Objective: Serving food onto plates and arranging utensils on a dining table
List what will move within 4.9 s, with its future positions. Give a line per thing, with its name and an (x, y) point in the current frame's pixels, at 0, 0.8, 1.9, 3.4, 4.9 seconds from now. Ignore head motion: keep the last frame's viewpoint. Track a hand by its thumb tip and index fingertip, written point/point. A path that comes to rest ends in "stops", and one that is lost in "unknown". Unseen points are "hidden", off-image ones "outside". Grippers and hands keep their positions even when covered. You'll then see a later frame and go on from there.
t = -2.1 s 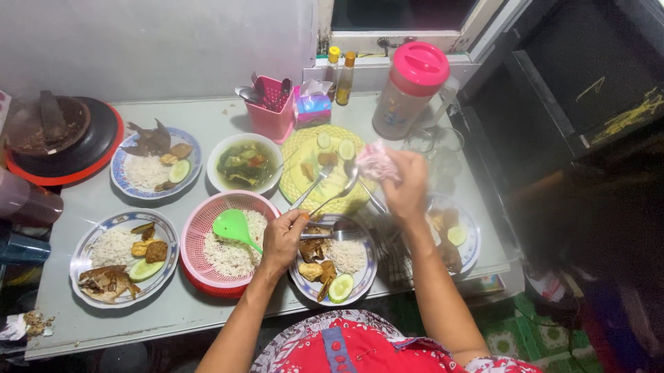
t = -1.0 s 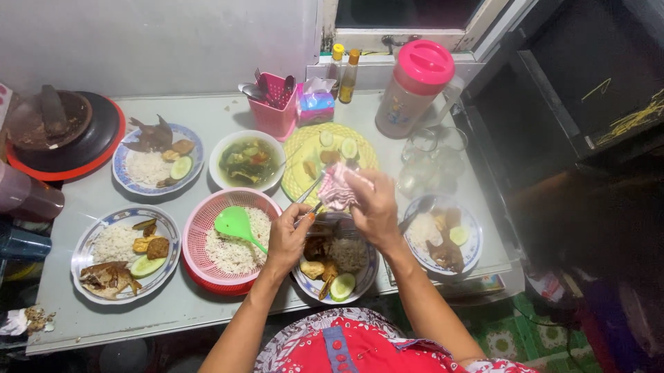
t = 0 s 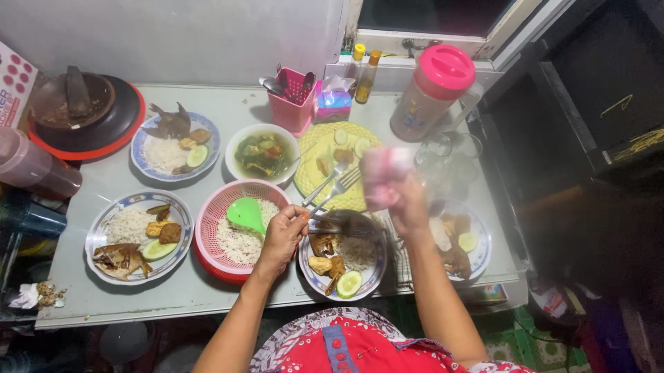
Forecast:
pink checkered cloth: (384, 176) (370, 173) (252, 181) (160, 181) (325, 120)
metal fork: (328, 197) (320, 202) (222, 222) (118, 223) (117, 217)
left hand: (308, 215)/(311, 213) (302, 219)/(308, 218) (211, 255)/(217, 247) (108, 234)/(110, 227) (265, 101)/(266, 89)
right hand: (388, 180)/(390, 161) (376, 189)/(381, 164) (252, 186)/(259, 163) (155, 188)/(150, 169) (323, 123)/(332, 112)

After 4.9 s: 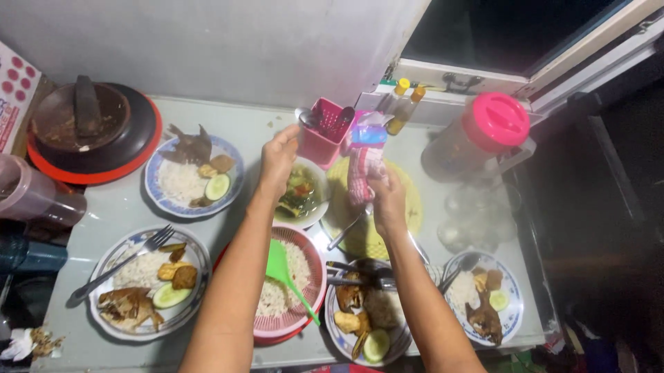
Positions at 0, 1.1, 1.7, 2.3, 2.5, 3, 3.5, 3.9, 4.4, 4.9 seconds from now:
pink checkered cloth: (364, 174) (331, 177) (322, 219) (322, 236) (332, 226) (330, 244) (365, 197) (369, 210) (395, 220) (394, 230)
metal spoon: hidden (316, 137) (314, 195) (298, 239) (309, 250) (302, 256) (318, 249) (321, 256) (328, 261) (329, 264)
left hand: (295, 142)/(297, 126) (309, 163)/(310, 133) (301, 200)/(300, 172) (304, 252)/(309, 252) (305, 263)/(314, 263) (300, 266)/(311, 263) (298, 274)/(306, 263) (298, 283)/(309, 269) (290, 274)/(306, 262) (310, 280)/(315, 267)
right hand: (363, 177)/(372, 165) (342, 189)/(349, 146) (333, 220)/(325, 198) (325, 239)/(320, 221) (340, 230)/(341, 222) (331, 252)/(350, 217) (379, 210)/(380, 188) (379, 221)/(386, 203) (402, 213)/(393, 212) (400, 222)/(390, 221)

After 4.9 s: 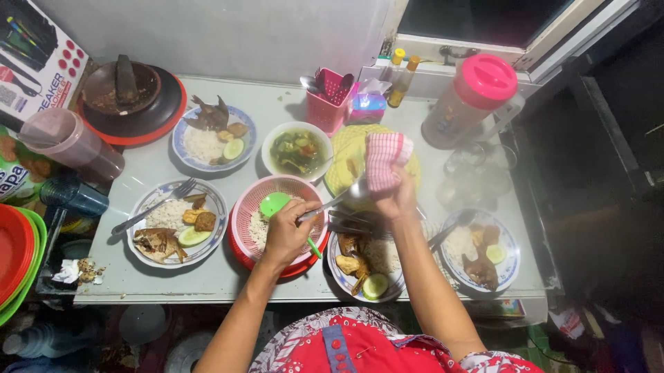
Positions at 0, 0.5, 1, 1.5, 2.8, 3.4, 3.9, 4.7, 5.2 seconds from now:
pink checkered cloth: (386, 161) (367, 165) (340, 176) (333, 182) (333, 178) (303, 169) (259, 172) (232, 164) (204, 173)
metal spoon: (332, 202) (328, 197) (319, 199) (316, 203) (314, 208) (282, 210) (239, 214) (156, 209) (154, 207)
left hand: (315, 216)/(320, 203) (315, 216)/(325, 219) (311, 208)/(320, 218) (311, 213)/(323, 204) (311, 223)/(320, 212) (276, 226)/(288, 220) (233, 231)/(247, 221) (139, 227)/(151, 217) (140, 221)/(140, 213)
right hand: (391, 153)/(383, 153) (372, 162)/(379, 154) (352, 182)/(350, 165) (342, 189)/(342, 171) (339, 183)/(341, 168) (314, 181)/(312, 161) (270, 185)/(267, 163) (232, 168)/(242, 153) (205, 176)/(214, 165)

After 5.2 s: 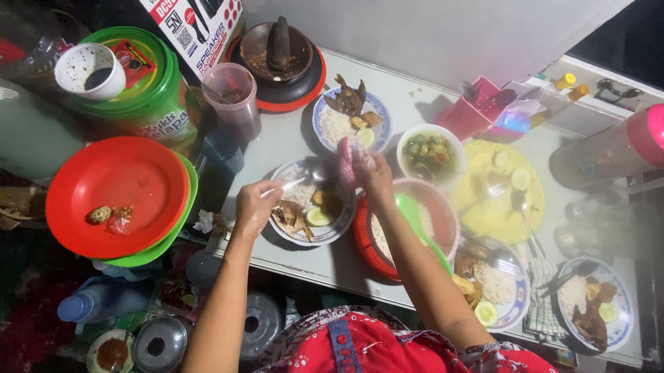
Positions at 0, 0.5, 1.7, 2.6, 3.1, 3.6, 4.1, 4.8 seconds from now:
pink checkered cloth: (353, 161) (349, 167) (496, 159) (554, 148) (472, 193) (478, 194) (449, 195) (498, 200)
metal spoon: (295, 181) (297, 171) (304, 168) stops
metal fork: hidden hidden hidden (514, 60) (458, 142) (405, 198) (402, 218) (431, 210)
left hand: (282, 193)/(283, 185) (284, 169)/(286, 166) (440, 134)/(449, 122) (493, 74)/(502, 42) (455, 135)/(453, 109) (406, 193)/(401, 148) (401, 232)/(409, 213) (414, 222)/(423, 220)
right hand: (355, 164)/(362, 155) (347, 161)/(357, 150) (496, 158)/(508, 153) (558, 143)/(567, 140) (475, 198)/(472, 176) (478, 186)/(469, 162) (455, 196)/(457, 181) (496, 212)/(514, 195)

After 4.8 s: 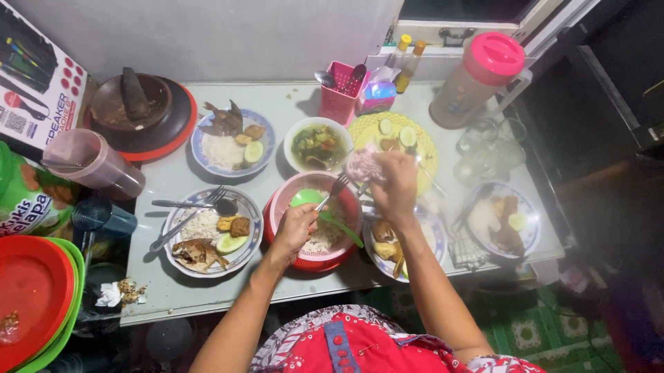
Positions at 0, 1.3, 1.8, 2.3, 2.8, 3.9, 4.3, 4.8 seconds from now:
pink checkered cloth: (364, 166) (401, 152) (394, 159) (365, 173) (358, 175) (382, 160) (369, 168) (339, 161)
metal fork: (328, 196) (353, 189) (353, 194) (341, 201) (330, 203) (339, 194) (333, 199) (309, 202)
left hand: (316, 213)/(326, 208) (334, 210)/(345, 208) (338, 212)/(348, 208) (334, 209)/(346, 208) (337, 206)/(337, 202) (329, 213)/(332, 208) (325, 214)/(329, 209) (302, 217)/(307, 211)
right hand: (369, 177)/(373, 157) (408, 165)/(411, 143) (400, 171)/(402, 150) (378, 181)/(373, 165) (370, 184)/(367, 166) (394, 168)/(389, 152) (381, 176)/(376, 159) (349, 172)/(347, 151)

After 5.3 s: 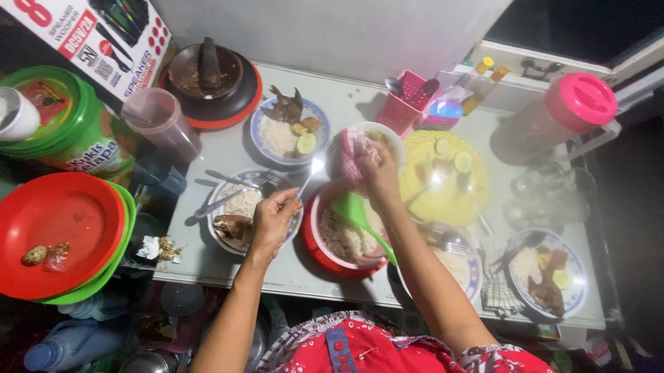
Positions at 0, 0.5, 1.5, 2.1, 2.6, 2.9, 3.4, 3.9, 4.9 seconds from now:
pink checkered cloth: (354, 155) (310, 118) (334, 110) (450, 118) (467, 121) (451, 116) (385, 185) (367, 173) (380, 196)
metal fork: (308, 179) (264, 139) (261, 118) (252, 136) stops
metal spoon: (395, 88) (395, 88) (395, 88) (395, 88) (411, 77) (408, 72) (351, 148) (345, 207) (337, 227)
left hand: (298, 203)/(301, 189) (256, 156)/(258, 149) (270, 130)/(270, 121) (382, 99)/(388, 90) (404, 81)/(405, 65) (401, 68)/(399, 52) (342, 133)/(331, 117) (336, 170)/(331, 156) (350, 190)/(360, 189)
right hand: (358, 157)/(367, 140) (307, 119)/(316, 107) (334, 106)/(343, 103) (452, 113)/(459, 116) (470, 115)/(476, 116) (455, 122)/(471, 91) (389, 185)/(379, 156) (368, 185)/(380, 160) (389, 194)/(382, 183)

